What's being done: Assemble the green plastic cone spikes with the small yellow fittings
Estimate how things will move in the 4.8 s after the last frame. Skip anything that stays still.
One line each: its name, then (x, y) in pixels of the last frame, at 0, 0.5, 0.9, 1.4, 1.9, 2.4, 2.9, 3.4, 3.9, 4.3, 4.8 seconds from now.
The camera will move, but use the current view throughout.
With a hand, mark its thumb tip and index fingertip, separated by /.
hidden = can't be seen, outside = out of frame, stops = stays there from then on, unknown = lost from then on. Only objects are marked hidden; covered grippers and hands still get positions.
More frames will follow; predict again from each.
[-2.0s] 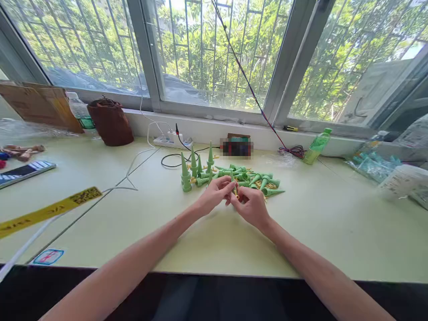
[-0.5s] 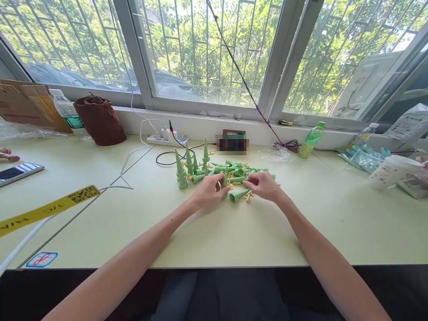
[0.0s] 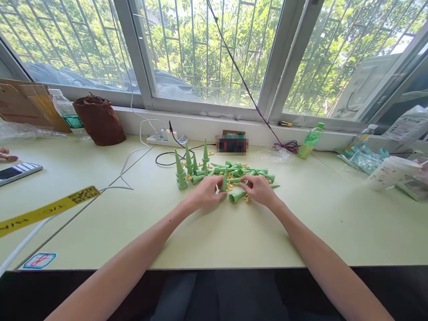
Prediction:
right hand: (242, 184)/(240, 186) (239, 181)/(233, 177) (238, 180)/(231, 176) (240, 182)/(231, 182) (239, 183)/(230, 181) (237, 183)/(230, 181) (239, 181)/(231, 178) (240, 178)/(232, 175) (234, 181)/(232, 182) stops

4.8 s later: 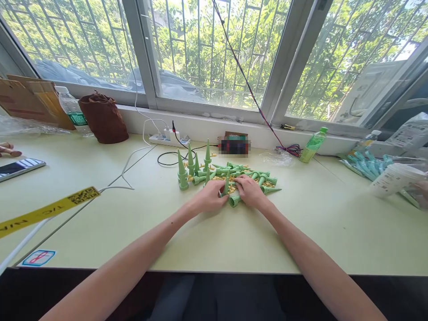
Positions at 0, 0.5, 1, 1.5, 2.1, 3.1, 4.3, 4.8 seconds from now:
small yellow fitting: hidden hidden hidden hidden (238, 180) (234, 184) (231, 184) (231, 185)
left hand: (228, 197)/(223, 196) (227, 196)/(224, 196) (228, 196)/(226, 197) (228, 195)/(225, 197) (227, 194)/(229, 190) stops
right hand: (237, 183)/(232, 183) (236, 184)/(230, 183) (236, 184)/(230, 185) (237, 182)/(230, 177) (238, 180)/(236, 180) (236, 181)/(235, 188) (233, 185)/(232, 189) (233, 183)/(237, 196)

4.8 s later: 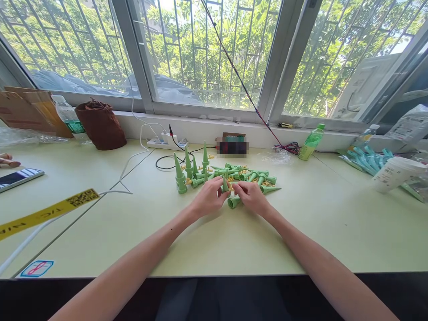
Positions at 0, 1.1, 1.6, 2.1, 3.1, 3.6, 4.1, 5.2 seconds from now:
right hand: (233, 184)/(238, 197) (231, 186)/(236, 197) (231, 187)/(228, 188) (232, 184)/(236, 197) (233, 186)/(231, 189) (233, 185)/(238, 197) (233, 186)/(230, 189) (233, 187)/(233, 188)

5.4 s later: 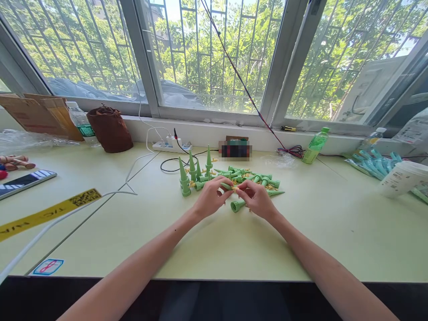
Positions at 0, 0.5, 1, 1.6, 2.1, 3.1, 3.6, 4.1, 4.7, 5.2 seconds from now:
left hand: (235, 191)/(236, 188) (235, 190)/(236, 191) (234, 190)/(236, 192) (236, 192)/(236, 191) (235, 192)/(232, 196) stops

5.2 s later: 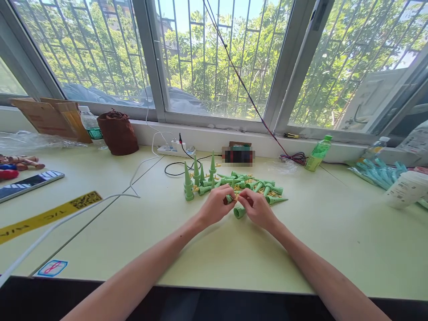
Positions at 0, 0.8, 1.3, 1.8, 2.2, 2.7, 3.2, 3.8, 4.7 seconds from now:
green plastic cone spike: (228, 199) (229, 199) (228, 200) (230, 200) (232, 199) (231, 196) (227, 190) (225, 190) (215, 177)
green plastic cone spike: hidden hidden hidden hidden hidden hidden hidden (234, 184) (232, 193)
left hand: (235, 200)/(234, 203) (234, 199)/(233, 204) (234, 201)/(233, 205) (236, 203)/(235, 205) (237, 204)/(241, 204) (238, 201)/(237, 198) (234, 192)/(233, 190) (231, 191)/(231, 188) (226, 181)/(218, 174)
right hand: (239, 198)/(240, 203) (237, 198)/(238, 202) (238, 198)/(242, 205) (238, 197)/(242, 205) (240, 195)/(241, 204) (241, 194)/(241, 203) (240, 195)/(240, 203) (235, 198)/(228, 191) (233, 202)/(226, 193)

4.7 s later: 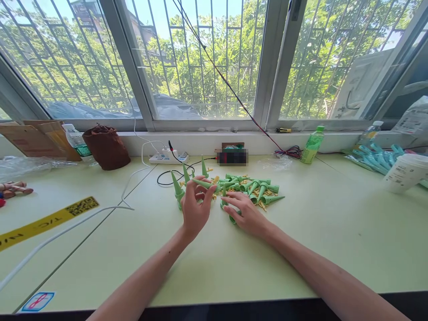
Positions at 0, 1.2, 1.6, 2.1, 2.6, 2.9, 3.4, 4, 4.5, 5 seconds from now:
green plastic cone spike: (203, 185) (198, 183) (200, 183) (207, 186) (211, 186) (217, 188) (216, 188) (219, 189) (220, 192) (184, 184)
green plastic cone spike: (223, 199) (226, 199) (226, 200) (219, 207) (217, 207) (217, 211) (216, 212) (216, 201) (217, 203) (185, 202)
left hand: (215, 187)/(205, 181) (195, 176)/(192, 181) (204, 179)/(201, 180) (209, 184)/(205, 180) (216, 187)/(215, 181) (221, 189)/(222, 186) (220, 190)/(220, 190) (223, 193)/(219, 201) (225, 199)/(222, 205) (193, 195)/(189, 200)
right hand: (226, 207)/(219, 199) (231, 200)/(224, 197) (232, 203)/(224, 198) (224, 217)/(216, 210) (223, 221)/(216, 215) (221, 221)/(214, 216) (222, 221)/(215, 216) (230, 203)/(227, 209) (230, 200)/(233, 210) (230, 201)/(232, 212)

